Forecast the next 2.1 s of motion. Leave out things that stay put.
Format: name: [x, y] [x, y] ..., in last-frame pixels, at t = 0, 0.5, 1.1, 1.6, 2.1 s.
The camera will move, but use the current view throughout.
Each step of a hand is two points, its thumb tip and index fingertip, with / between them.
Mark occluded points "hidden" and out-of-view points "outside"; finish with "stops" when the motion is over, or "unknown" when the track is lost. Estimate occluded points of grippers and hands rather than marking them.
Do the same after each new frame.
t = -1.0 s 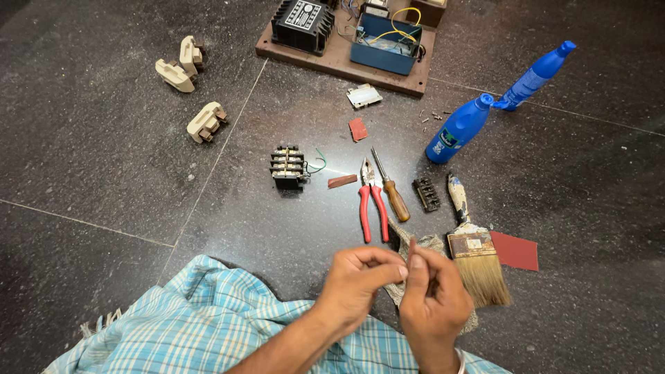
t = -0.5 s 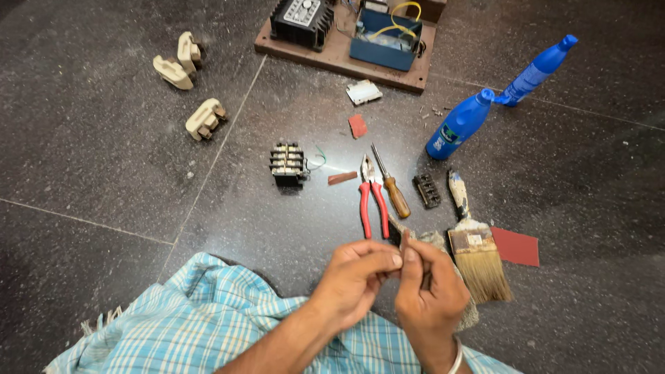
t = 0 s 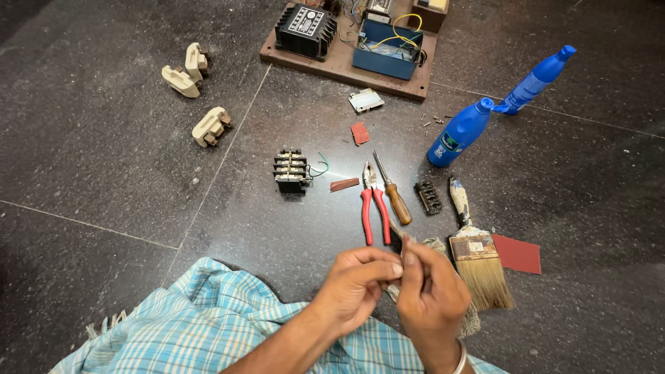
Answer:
folded strip of red sandpaper: [404, 247] [400, 251] [493, 237] [464, 238] [458, 238]
left hand: [389, 263]/[393, 259] [387, 260]/[391, 257] [321, 203]/[325, 206] [360, 265]/[361, 253] [362, 258]/[358, 257]
right hand: [406, 257]/[408, 252] [404, 259]/[406, 252] [500, 240]/[491, 235] [471, 230]/[466, 224] [466, 231]/[459, 226]

